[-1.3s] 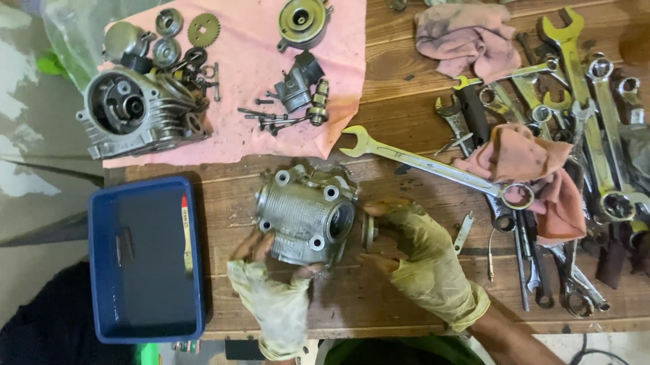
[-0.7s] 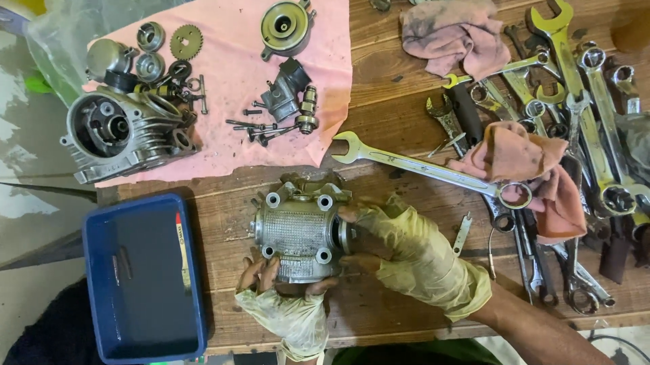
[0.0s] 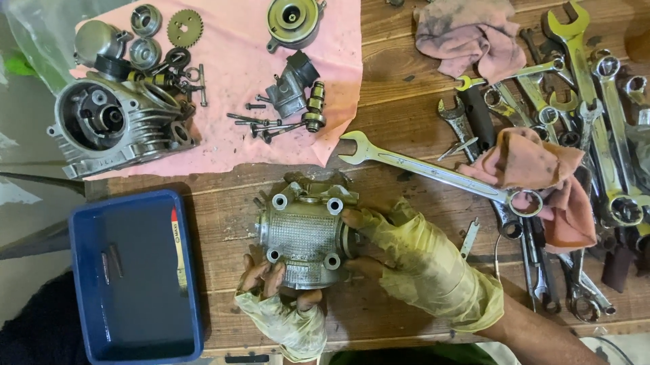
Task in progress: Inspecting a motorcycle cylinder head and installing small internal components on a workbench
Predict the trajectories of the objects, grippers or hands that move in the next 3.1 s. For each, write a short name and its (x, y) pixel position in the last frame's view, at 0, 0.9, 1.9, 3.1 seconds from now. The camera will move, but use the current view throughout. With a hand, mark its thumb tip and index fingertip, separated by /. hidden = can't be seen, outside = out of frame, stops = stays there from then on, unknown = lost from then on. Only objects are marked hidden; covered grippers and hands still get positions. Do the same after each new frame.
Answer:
right hand: (350, 261)/(347, 213) (350, 261)/(356, 210) (364, 258)/(347, 215) (363, 262)/(348, 216)

